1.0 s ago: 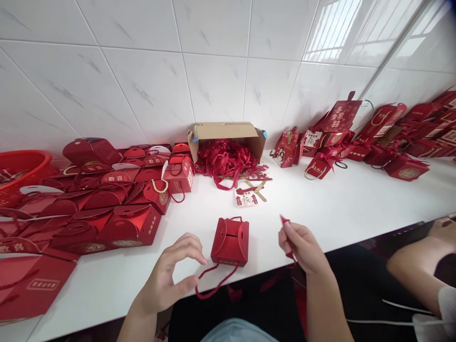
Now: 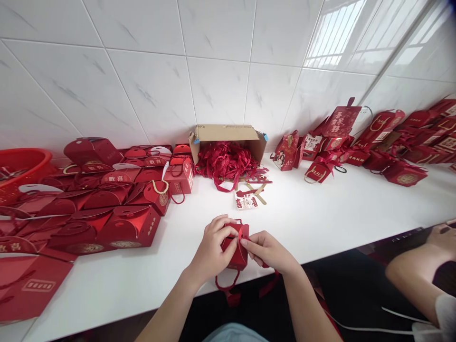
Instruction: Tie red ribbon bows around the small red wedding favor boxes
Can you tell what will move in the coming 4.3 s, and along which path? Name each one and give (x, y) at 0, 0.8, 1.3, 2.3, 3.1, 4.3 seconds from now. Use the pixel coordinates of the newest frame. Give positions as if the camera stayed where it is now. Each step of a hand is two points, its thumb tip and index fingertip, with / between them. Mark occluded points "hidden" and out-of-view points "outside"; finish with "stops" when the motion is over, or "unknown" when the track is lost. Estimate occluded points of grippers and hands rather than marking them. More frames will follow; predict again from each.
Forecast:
small red favor box with red cord handles: (237, 247) (235, 248) (236, 250) (232, 249) (223, 260) (231, 251)
red satin ribbon: (272, 279) (248, 263) (247, 260) (256, 249) (218, 244) (233, 242)
left hand: (234, 238)/(239, 241) (234, 236)/(238, 238) (234, 235)/(240, 235) (212, 243)/(211, 242) (211, 256)/(208, 256) (212, 242)/(214, 244)
right hand: (242, 239)/(254, 258) (246, 228)/(238, 225) (245, 224)/(234, 226) (286, 233)/(277, 234) (219, 239)/(216, 245) (246, 247)/(251, 244)

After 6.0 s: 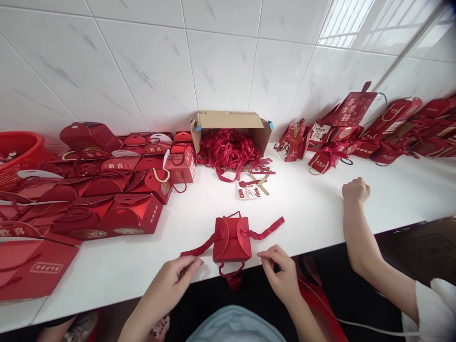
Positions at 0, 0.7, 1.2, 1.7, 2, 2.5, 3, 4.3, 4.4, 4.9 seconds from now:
red satin ribbon: (241, 234) (242, 231) (237, 232) (240, 229) (240, 231) (235, 233) (238, 235) (235, 203) (234, 216) (232, 233)
left hand: (201, 262)/(204, 263) (193, 233)/(197, 222) (181, 236)/(183, 230) (149, 217)/(151, 213) (185, 192)/(179, 185) (213, 190)/(216, 184) (214, 189)/(217, 185) (213, 211)/(196, 177) (195, 217)/(175, 187) (198, 235)/(196, 226)
right hand: (262, 256)/(256, 256) (269, 230)/(264, 229) (277, 229)/(274, 237) (281, 215)/(276, 212) (277, 197)/(270, 190) (272, 190)/(257, 194) (278, 182)/(259, 188) (270, 210)/(259, 199) (289, 214)/(282, 204) (283, 229)/(277, 221)

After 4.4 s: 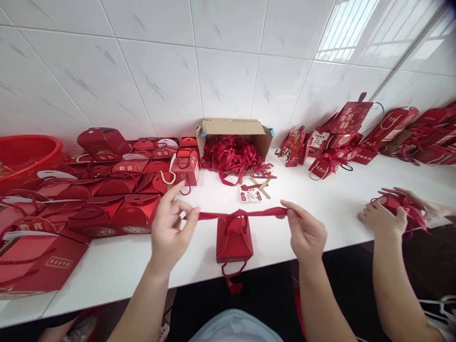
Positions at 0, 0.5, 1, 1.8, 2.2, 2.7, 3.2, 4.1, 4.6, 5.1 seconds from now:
red satin ribbon: (237, 215) (235, 234) (235, 231) (237, 234) (236, 234) (238, 233) (244, 228) (233, 233) (234, 234) (237, 228)
left hand: (202, 215)/(184, 187) (202, 235)/(200, 227) (224, 235)/(221, 225) (227, 236)/(215, 242) (224, 239)/(208, 240) (217, 225)/(213, 230) (242, 228)/(245, 226) (225, 225)/(219, 236) (240, 228)/(237, 240) (233, 227)/(232, 229)
right hand: (289, 214)/(282, 204) (284, 231)/(278, 223) (245, 243)/(238, 225) (255, 228)/(263, 244) (258, 231)/(264, 239) (263, 235)/(267, 247) (263, 229)/(259, 237) (245, 233)/(237, 236) (237, 234)/(232, 235) (238, 229)/(237, 238)

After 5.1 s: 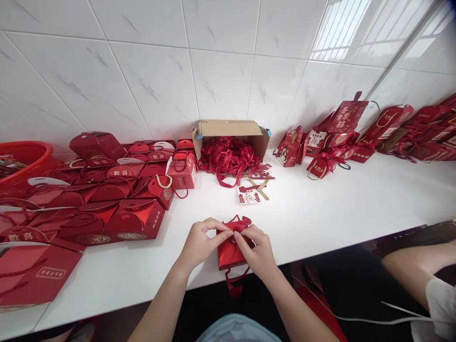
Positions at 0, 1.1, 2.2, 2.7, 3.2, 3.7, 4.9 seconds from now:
small red favor box with red cord handles: (232, 246) (234, 246) (237, 249) (235, 251) (235, 252) stops
red satin ribbon: (234, 233) (233, 234) (240, 232) (242, 238) (240, 239) (240, 243) (243, 241)
left hand: (230, 232)/(229, 234) (226, 237)/(226, 241) (234, 239)/(238, 240) (233, 244)/(235, 245) (233, 245)/(238, 243) (233, 245)/(235, 249) (225, 248)/(228, 249)
right hand: (236, 234)/(235, 243) (239, 238)/(234, 238) (247, 236)/(239, 238) (246, 246)/(243, 246) (237, 248)/(236, 246) (247, 242)/(240, 240) (260, 227)/(261, 224)

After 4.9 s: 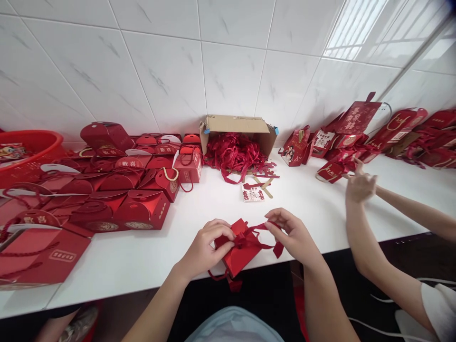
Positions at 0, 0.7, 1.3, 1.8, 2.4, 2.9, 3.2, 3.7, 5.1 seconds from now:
red satin ribbon: (248, 236) (242, 246) (239, 240) (241, 240) (250, 235) (245, 241) (236, 236) stops
left hand: (230, 241)/(233, 242) (232, 252)/(235, 248) (234, 226)/(241, 230) (218, 226)/(216, 230) (242, 235)/(247, 232) (234, 242)/(237, 239) (224, 227)/(226, 218) (230, 238)/(245, 235) (227, 238)/(232, 243)
right hand: (266, 222)/(266, 220) (254, 254)/(247, 244) (248, 254)/(255, 251) (255, 252)/(263, 260) (270, 239)/(265, 232) (247, 239)/(239, 239) (248, 240)/(239, 242) (240, 235)/(235, 236) (240, 240)/(235, 240)

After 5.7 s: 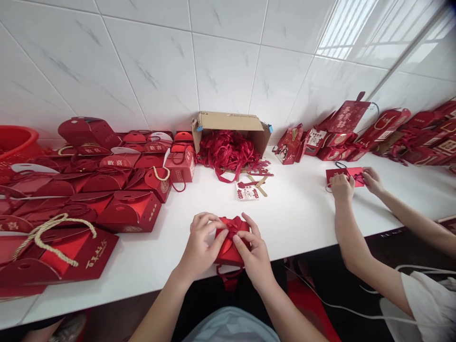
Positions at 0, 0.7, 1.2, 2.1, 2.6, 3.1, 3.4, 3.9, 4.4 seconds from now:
red satin ribbon: (233, 228) (229, 241) (228, 240) (225, 243) (226, 246) (227, 247) (227, 244) (229, 240) (230, 239)
left hand: (225, 229)/(228, 227) (226, 234)/(229, 234) (223, 234)/(227, 235) (218, 234)/(225, 233) (219, 236)/(218, 240) (222, 234)/(217, 241) (228, 233)/(217, 239) (229, 236)/(211, 241) (230, 232)/(210, 238)
right hand: (235, 235)/(229, 237) (246, 235)/(242, 222) (248, 241)/(244, 239) (241, 239)/(221, 237) (235, 246)/(217, 246) (231, 251)/(218, 250) (232, 249)/(218, 253) (242, 233)/(246, 233) (243, 230)/(253, 229)

